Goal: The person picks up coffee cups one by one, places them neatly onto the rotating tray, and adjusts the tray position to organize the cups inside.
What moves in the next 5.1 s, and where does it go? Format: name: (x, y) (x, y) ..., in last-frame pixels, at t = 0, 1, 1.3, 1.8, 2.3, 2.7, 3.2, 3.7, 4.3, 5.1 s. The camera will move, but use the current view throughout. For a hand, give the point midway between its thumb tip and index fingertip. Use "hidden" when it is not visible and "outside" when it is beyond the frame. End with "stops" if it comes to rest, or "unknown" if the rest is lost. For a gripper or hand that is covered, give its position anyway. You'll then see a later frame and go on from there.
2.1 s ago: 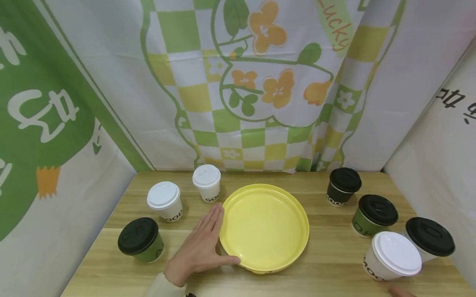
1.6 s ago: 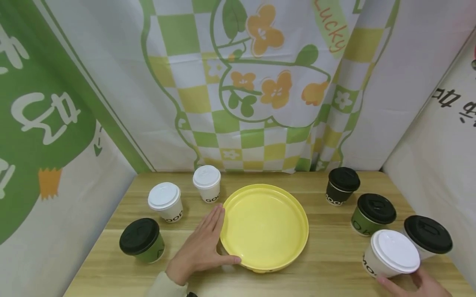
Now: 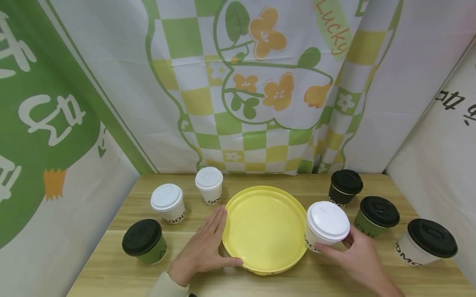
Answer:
white cup with white lid: (326, 228) (248, 219) (241, 223) (237, 226) (237, 225) (237, 225) (236, 222) (235, 213) (237, 209) (237, 207)
right hand: (314, 227) (239, 222) (233, 225) (230, 227) (237, 227) (273, 226) (319, 235) (353, 242) (365, 228) (358, 217)

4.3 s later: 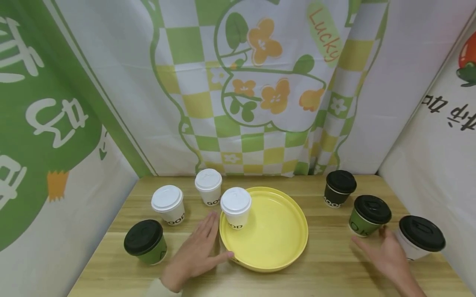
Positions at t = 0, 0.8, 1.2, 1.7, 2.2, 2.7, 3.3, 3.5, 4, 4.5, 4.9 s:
green cup with black lid: (369, 216) (368, 216) (363, 216) (339, 210) (304, 213) (267, 223) (251, 232) (249, 235) (246, 236) (244, 234) (243, 232)
right hand: (359, 225) (352, 216) (347, 215) (323, 212) (289, 215) (256, 227) (242, 236) (240, 238) (237, 238) (234, 235) (239, 236)

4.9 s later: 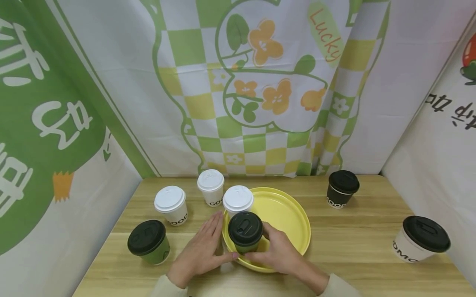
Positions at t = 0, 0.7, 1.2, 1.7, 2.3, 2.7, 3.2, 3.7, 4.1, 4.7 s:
white cup with white lid: (238, 202) (238, 201) (243, 196) (246, 194) (256, 193) (262, 192) stops
green cup with black lid: (245, 233) (244, 232) (241, 225) (238, 222) (238, 213) (239, 207) stops
black cup with black lid: (341, 189) (341, 189) (341, 189) (341, 189) (341, 189) (343, 189) (344, 188) (338, 184) (325, 185) (298, 197)
right hand: (241, 236) (287, 224) (320, 217) (337, 210) (337, 200) (329, 194) (329, 190) (322, 186) (309, 189) (284, 201)

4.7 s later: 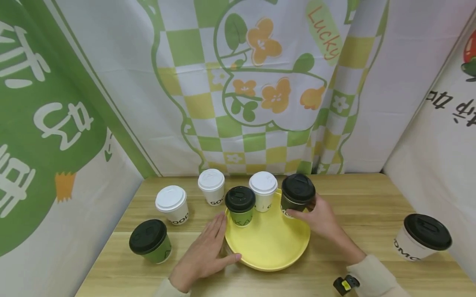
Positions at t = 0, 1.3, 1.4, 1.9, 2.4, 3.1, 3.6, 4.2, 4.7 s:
black cup with black lid: (297, 196) (289, 206) (289, 205) stops
right hand: (285, 199) (283, 208) (284, 207) (285, 204) (287, 204) (329, 204) (397, 202) (439, 230) (410, 234)

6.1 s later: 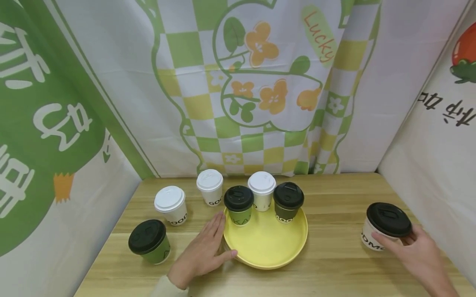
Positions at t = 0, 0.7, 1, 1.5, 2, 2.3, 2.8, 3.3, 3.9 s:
green cup with black lid: (239, 205) (242, 201) (242, 201) (244, 199) stops
white cup with black lid: (385, 227) (356, 232) (338, 234) (297, 234) (259, 227) (246, 227) (241, 226) stops
right hand: (375, 223) (345, 227) (325, 230) (287, 230) (250, 224) (238, 224) (233, 223) stops

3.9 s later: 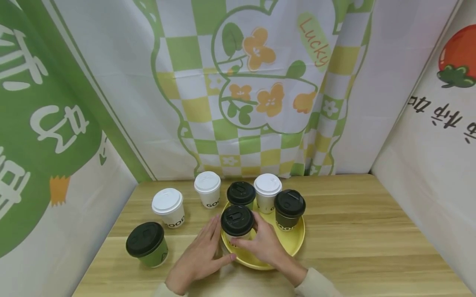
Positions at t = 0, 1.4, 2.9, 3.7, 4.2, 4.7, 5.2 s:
white cup with white lid: (267, 192) (267, 192) (268, 193) (275, 194) (283, 197) (286, 199) (286, 200)
green cup with black lid: (241, 196) (241, 196) (242, 196) (248, 194) (255, 193) (259, 192) (259, 192)
black cup with black lid: (289, 210) (289, 210) (289, 211) (291, 217) (289, 225) (286, 230) (286, 231)
white cup with black lid: (238, 226) (238, 228) (237, 225) (235, 220) (236, 210) (236, 207) (237, 206)
green cup with black lid: (148, 245) (148, 245) (148, 245) (150, 245) (155, 243) (179, 231) (216, 226)
right hand: (230, 223) (297, 221) (287, 224) (287, 230) (296, 230) (289, 221) (288, 223)

